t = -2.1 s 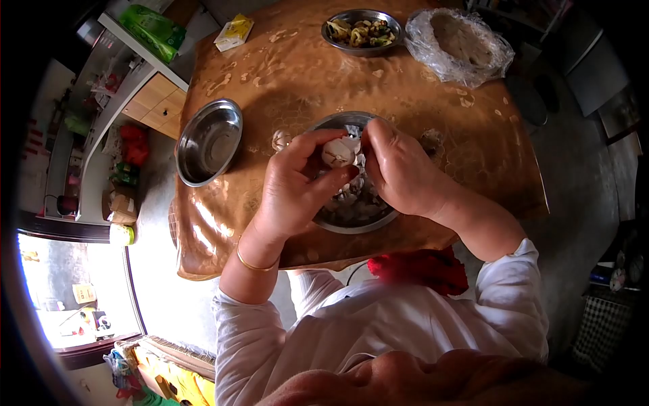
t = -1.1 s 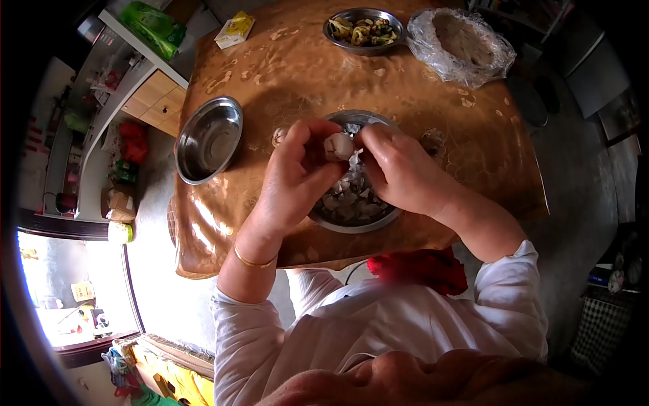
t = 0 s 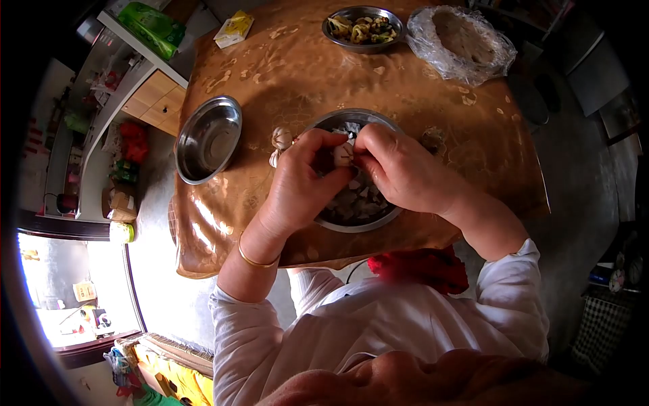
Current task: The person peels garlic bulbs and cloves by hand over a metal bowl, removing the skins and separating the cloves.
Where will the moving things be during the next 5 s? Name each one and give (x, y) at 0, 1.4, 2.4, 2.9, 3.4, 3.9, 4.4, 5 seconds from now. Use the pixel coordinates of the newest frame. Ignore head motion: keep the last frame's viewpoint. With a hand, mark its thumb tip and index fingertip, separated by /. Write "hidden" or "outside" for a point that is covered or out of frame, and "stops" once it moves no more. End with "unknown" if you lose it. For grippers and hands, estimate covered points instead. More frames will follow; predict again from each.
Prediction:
right hand: (361, 160)/(365, 149) (370, 149)/(376, 137) (366, 153)/(370, 145) (365, 157)/(364, 144) (358, 165)/(364, 153) (363, 167)/(363, 152) (361, 159)/(367, 146) (360, 168)/(358, 152)

